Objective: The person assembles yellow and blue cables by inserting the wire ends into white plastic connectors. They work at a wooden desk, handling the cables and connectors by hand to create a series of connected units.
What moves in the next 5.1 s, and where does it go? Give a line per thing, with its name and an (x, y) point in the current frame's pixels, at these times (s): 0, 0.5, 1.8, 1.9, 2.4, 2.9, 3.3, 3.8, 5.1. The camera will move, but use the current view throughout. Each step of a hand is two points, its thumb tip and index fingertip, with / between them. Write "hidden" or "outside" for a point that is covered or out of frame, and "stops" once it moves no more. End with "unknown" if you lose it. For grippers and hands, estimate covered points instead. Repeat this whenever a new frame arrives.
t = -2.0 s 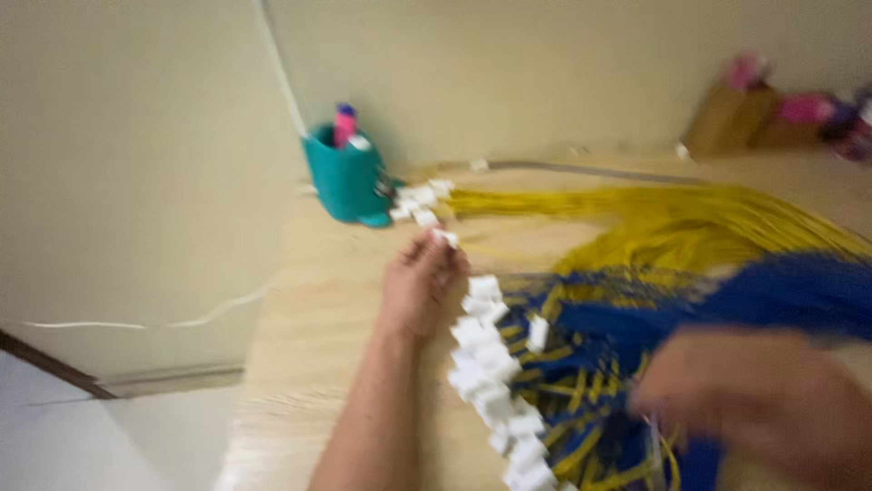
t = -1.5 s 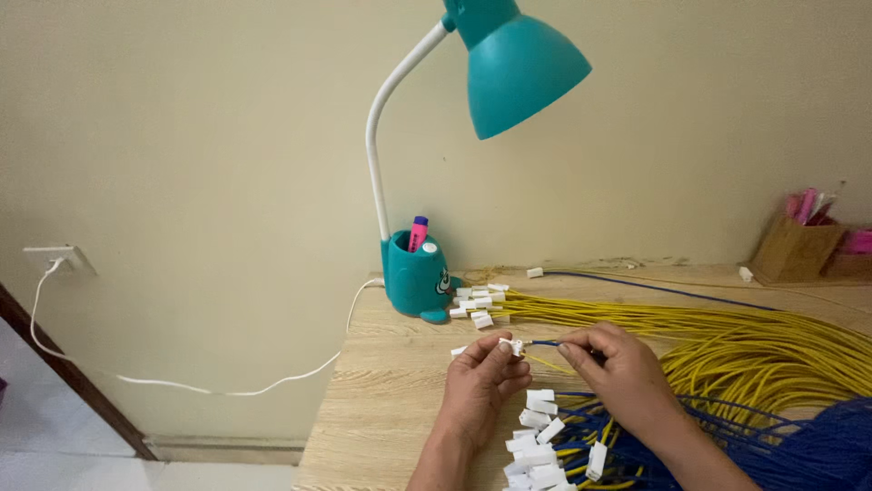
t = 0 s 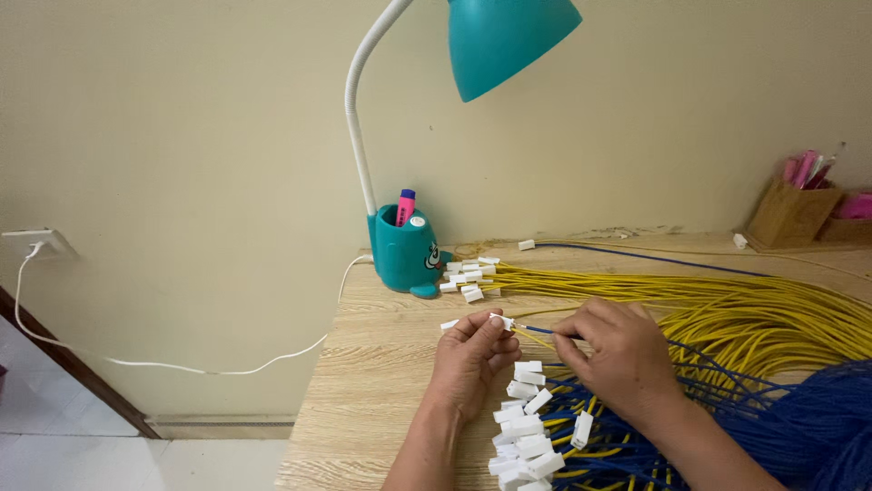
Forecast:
bundle of yellow wires with white connectors: (545, 282) (545, 282) (523, 280) (525, 279) (528, 310) (540, 307) stops
white connector on yellow wire: (448, 326) (448, 326) (450, 327) (454, 327) (471, 328) (473, 317) (486, 334) (509, 347) (480, 336)
left hand: (501, 320)/(499, 315) (512, 320)/(509, 325) (427, 307)/(430, 314) (437, 315)/(436, 296) (450, 334)/(459, 324) (486, 319)/(486, 302) (494, 336)/(504, 320) (517, 361)/(516, 338) (476, 341)/(471, 329)
right hand: (558, 331)/(560, 337) (558, 334)/(562, 345) (517, 305)/(535, 256) (530, 293)/(548, 261) (556, 317)/(552, 292) (555, 324)/(549, 312) (544, 337)/(531, 323) (564, 353)/(563, 347) outside

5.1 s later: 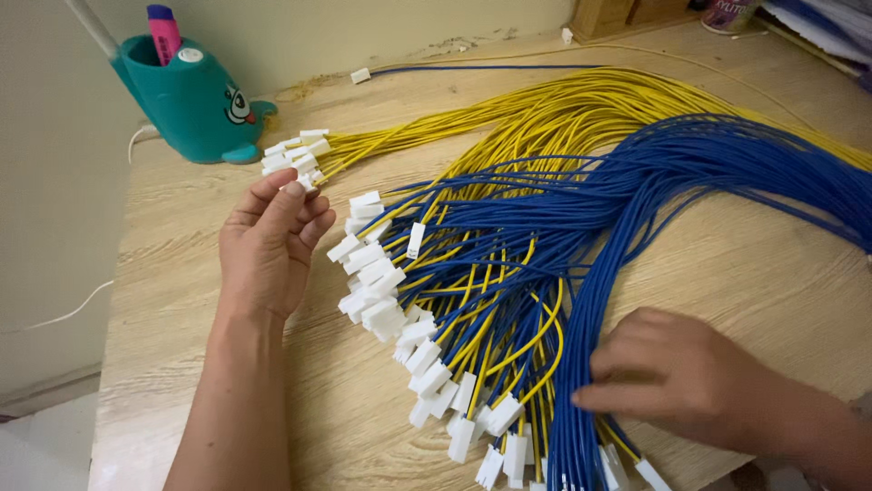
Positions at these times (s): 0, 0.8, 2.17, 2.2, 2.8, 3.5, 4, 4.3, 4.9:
white connector on yellow wire: (305, 183) (319, 180) (341, 187) (342, 187) (336, 186) (336, 188) (338, 186) (341, 191) (343, 192)
blue wire with metal terminal: (579, 398) (469, 28) (395, 146) (395, 152) (397, 174) (398, 179) (397, 174) (397, 185) (398, 183)
left hand: (299, 188)/(291, 177) (320, 188)/(315, 170) (340, 188)/(339, 171) (341, 189)/(340, 171) (334, 188)/(332, 170) (333, 189)/(331, 172) (335, 190)/(334, 172) (334, 192)/(336, 175) (342, 192)/(341, 173)
right hand: (607, 404)/(572, 397) (481, 48)/(486, 47) (412, 143)/(414, 145) (411, 146)/(412, 147) (417, 176)/(419, 179) (420, 178)/(426, 182) (421, 176)/(425, 181) (414, 184)/(420, 188) (420, 184)/(425, 187)

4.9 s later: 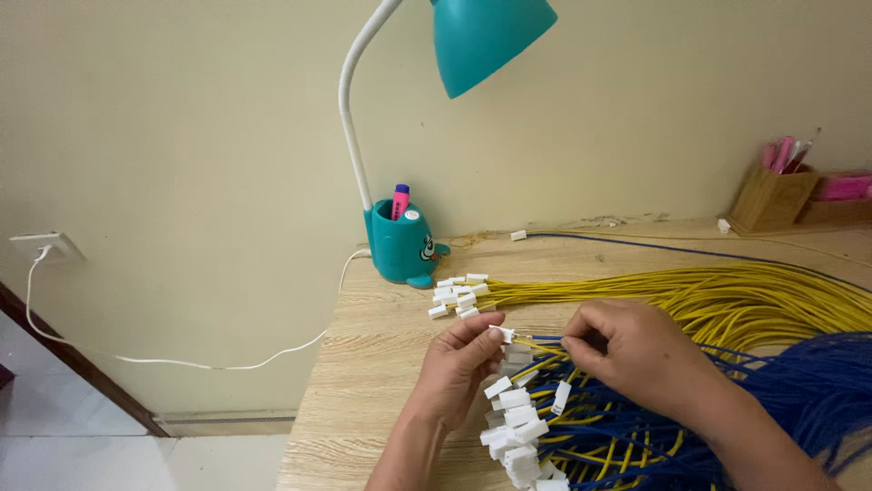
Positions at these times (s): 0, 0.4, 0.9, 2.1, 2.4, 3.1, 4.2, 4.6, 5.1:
bundle of yellow wires with white connectors: (535, 293) (535, 293) (535, 293) (535, 293) (535, 293) (535, 293) (512, 296) (512, 299) (515, 282)
white connector on yellow wire: (501, 334) (510, 336) (519, 342) (518, 349) stops
left hand: (501, 335)/(502, 319) (509, 336)/(508, 324) (520, 344)/(514, 335) (480, 288)/(481, 281) (479, 288)/(482, 283) (486, 270)/(469, 262) (449, 305)/(452, 295) (447, 320)/(450, 309) (472, 318)/(454, 308)
right hand: (570, 345)/(574, 348) (557, 341)/(557, 337) (546, 341)/(552, 344) (610, 312)/(603, 309) (606, 320)/(600, 317) (656, 289)/(643, 286) (517, 303)/(522, 294) (521, 306)/(529, 298) (518, 295)/(515, 292)

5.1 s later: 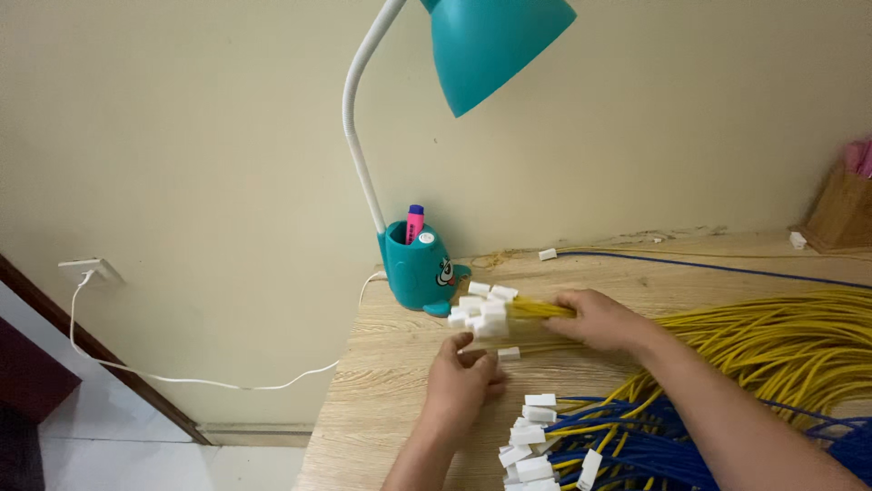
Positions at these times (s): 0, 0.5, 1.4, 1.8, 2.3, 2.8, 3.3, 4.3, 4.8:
bundle of yellow wires with white connectors: (541, 310) (541, 294) (537, 323) (558, 330) stops
white connector on yellow wire: hidden hidden (468, 345) (480, 340) (519, 371) (520, 384) stops
left hand: (491, 352)/(473, 338) (476, 358)/(470, 343) (466, 356)/(466, 337) (488, 350)/(495, 348) (521, 385)/(515, 363) (519, 386)/(517, 368) stops
right hand: (545, 325)/(542, 319) (555, 308)/(548, 287) (552, 353)/(554, 357) (538, 350)/(541, 351) (571, 379)/(576, 378) (574, 396)/(578, 387) outside outside outside

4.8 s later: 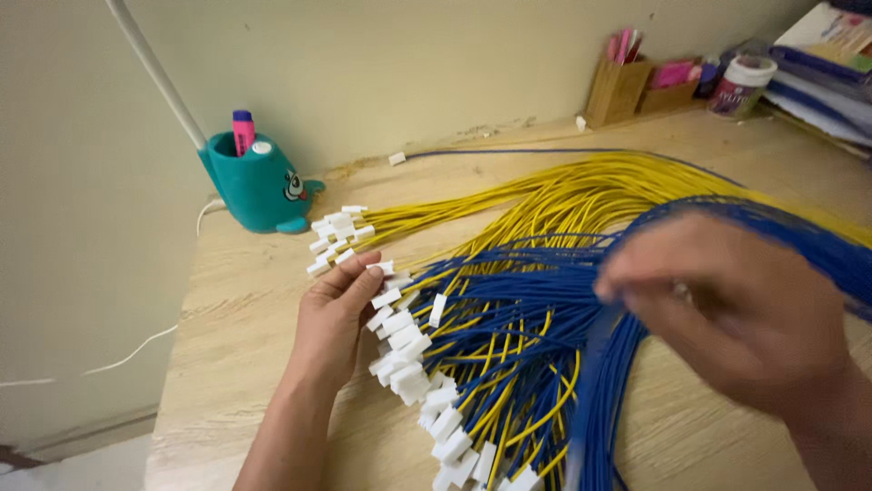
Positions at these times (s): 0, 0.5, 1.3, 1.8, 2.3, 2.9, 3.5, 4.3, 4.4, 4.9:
bundle of yellow wires with white connectors: (420, 214) (420, 214) (420, 214) (420, 214) (420, 214) (420, 214) (420, 214) (388, 222) stops
white connector on yellow wire: (381, 269) (386, 266) (383, 268) (384, 270) (386, 268) (388, 271) (393, 278) (385, 297) (386, 296) hidden
blue wire with metal terminal: (604, 307) (427, 243) (439, 243) (434, 253) (422, 258) (414, 260) (412, 270) (415, 271) (415, 271) hidden
left hand: (378, 271)/(379, 258) (382, 264)/(382, 254) (381, 271)/(381, 253) (384, 273)/(383, 259) (387, 271)/(385, 257) (390, 273)/(387, 261) (394, 278)/(393, 269) (380, 286)/(364, 269) (381, 288)/(364, 271) (352, 273)/(334, 266)
right hand: (628, 286)/(608, 281) (449, 235)/(432, 229) (451, 238)/(448, 235) (445, 250)/(442, 248) (432, 257)/(434, 254) (419, 256)/(421, 252) (418, 267)/(420, 267) (400, 234)/(402, 233) (405, 231)/(404, 233) (405, 220)/(411, 220)

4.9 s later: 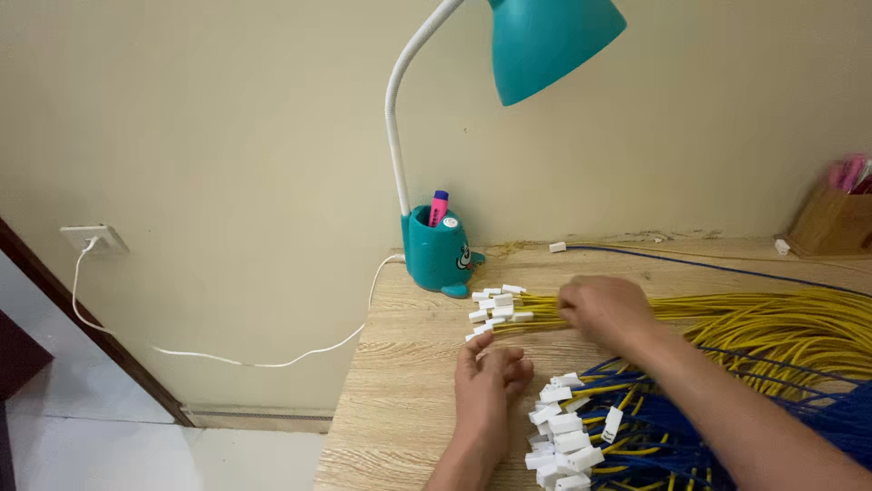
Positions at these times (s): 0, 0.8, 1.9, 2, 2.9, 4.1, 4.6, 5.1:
bundle of yellow wires with white connectors: (548, 311) (573, 310) stops
white connector on yellow wire: (478, 336) (523, 343) (522, 349) (523, 349) (531, 351) stops
blue wire with metal terminal: hidden hidden outside outside (590, 340) (578, 349) (584, 350) (585, 353)
left hand: (509, 351)/(489, 338) (528, 351)/(522, 335) (523, 354)/(516, 339) (525, 354)/(519, 341) (531, 352)/(527, 340) (532, 351)/(530, 339) stops
right hand: (561, 310)/(566, 311) (742, 433)/(730, 419) outside outside (608, 346)/(604, 341) (590, 356)/(587, 349) (598, 355)/(596, 348) (598, 353)/(595, 349)

